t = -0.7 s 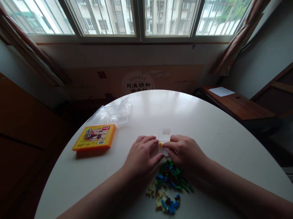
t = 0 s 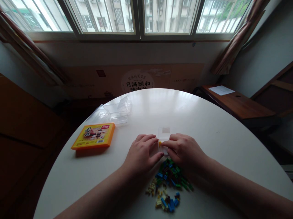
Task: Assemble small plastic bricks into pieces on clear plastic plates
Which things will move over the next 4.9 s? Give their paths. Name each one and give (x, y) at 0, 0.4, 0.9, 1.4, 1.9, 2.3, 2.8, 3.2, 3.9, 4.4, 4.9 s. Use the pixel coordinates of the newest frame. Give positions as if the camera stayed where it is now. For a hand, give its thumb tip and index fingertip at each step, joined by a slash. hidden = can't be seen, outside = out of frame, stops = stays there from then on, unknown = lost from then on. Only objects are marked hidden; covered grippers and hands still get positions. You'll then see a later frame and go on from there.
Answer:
left hand: (161, 153)/(160, 142) (161, 153)/(159, 142) (161, 154)/(159, 142) (162, 156)/(159, 141) (157, 157)/(155, 158) (154, 196)/(158, 203) (154, 194)/(156, 201) (155, 196)/(154, 203) (146, 173)/(151, 178) (148, 168)/(151, 173) (149, 170)/(148, 170)
right hand: (169, 149)/(162, 147) (169, 149)/(162, 148) (170, 149)/(163, 147) (173, 147)/(166, 148) (179, 148)/(170, 147) (178, 149)/(171, 147) (182, 148)/(175, 144) (183, 155)/(177, 154) (188, 201)/(195, 209) (189, 201)/(201, 210) (191, 200)/(199, 209)

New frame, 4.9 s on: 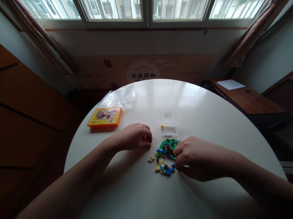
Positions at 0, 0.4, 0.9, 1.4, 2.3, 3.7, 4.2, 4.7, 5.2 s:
tiny tan plastic brick: hidden (178, 169) (177, 169) (169, 127) (168, 127) hidden hidden hidden hidden
left hand: (150, 145)/(149, 145) (150, 147)/(151, 146) (148, 145)/(150, 146) (151, 137)/(153, 138) (153, 132)/(159, 129) (153, 136)/(164, 133) stops
right hand: (183, 166)/(189, 173) (182, 166)/(187, 173) (182, 166)/(187, 173) (172, 127)/(170, 129) (170, 127)/(168, 130) (168, 129)/(163, 131) stops

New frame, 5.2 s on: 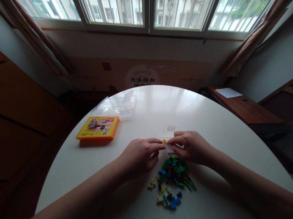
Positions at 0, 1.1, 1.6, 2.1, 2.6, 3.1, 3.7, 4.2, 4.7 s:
tiny tan plastic brick: (156, 154) (156, 154) (156, 154) (158, 151) (159, 148) (163, 149) (164, 153) (164, 151) (167, 145)
left hand: (156, 154)/(168, 150) (157, 154)/(168, 150) (154, 151)/(163, 143) (154, 153)/(158, 154) (157, 149)/(160, 150) (164, 150)/(162, 151) (167, 154)/(163, 154) (165, 154)/(164, 152) (159, 148)/(162, 146)
right hand: (173, 146)/(167, 148) (172, 146)/(166, 146) (173, 145)/(168, 147) (175, 142)/(168, 140) (178, 142)/(170, 138) (169, 153)/(163, 151) (169, 156)/(166, 156) (169, 154)/(166, 154) (172, 148)/(170, 150)

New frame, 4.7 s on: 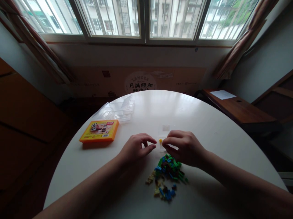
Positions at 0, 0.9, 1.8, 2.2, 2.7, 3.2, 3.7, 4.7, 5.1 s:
left hand: (155, 147)/(158, 145) (149, 150)/(162, 146) (148, 150)/(164, 149) (148, 151)/(163, 149) (149, 151)/(164, 148) (149, 151)/(163, 149) (149, 150)/(160, 151) (156, 181)/(158, 185) (159, 185)/(153, 193)
right hand: (167, 146)/(164, 147) (169, 143)/(165, 145) (170, 148)/(162, 149) (170, 146)/(159, 145) (167, 146)/(158, 146) (169, 146)/(159, 145) (172, 140)/(164, 141) (201, 113)/(196, 107) (199, 114)/(193, 109)

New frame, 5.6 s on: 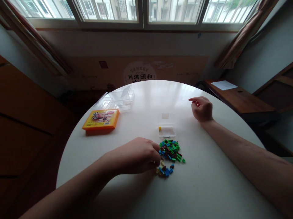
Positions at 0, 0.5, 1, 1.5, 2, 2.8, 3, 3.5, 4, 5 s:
tiny tan plastic brick: hidden hidden hidden (157, 134) (157, 131) (156, 132) (156, 133) (157, 133) (157, 133) (163, 129)
left hand: (156, 165)/(153, 171) (156, 165)/(154, 169) (157, 162)/(157, 167) (157, 135)/(157, 137) (160, 131)/(157, 133) (159, 132)/(155, 134) (159, 133)/(155, 134) (160, 133)/(156, 135) (161, 133)/(157, 135) (153, 140)/(162, 137)
right hand: (195, 103)/(189, 100) (196, 103)/(190, 100) (197, 102)/(191, 101) (193, 104)/(187, 102) (161, 134)/(157, 133) (160, 134)/(156, 133) (160, 134)/(156, 133) (161, 135)/(157, 134) (160, 134)/(157, 134) (166, 130)/(163, 132)

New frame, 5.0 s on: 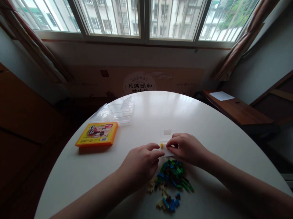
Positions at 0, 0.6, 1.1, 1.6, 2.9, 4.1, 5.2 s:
left hand: (157, 161)/(167, 156) (157, 162)/(168, 156) (157, 162)/(171, 154) (157, 162)/(170, 154) (157, 162)/(170, 156) (157, 159)/(162, 157) (153, 186)/(159, 192)
right hand: (170, 147)/(167, 150) (175, 149)/(167, 150) (172, 151)/(163, 151) (171, 151)/(164, 152) (171, 151)/(162, 152) (178, 145)/(171, 145) (183, 202)/(175, 212)

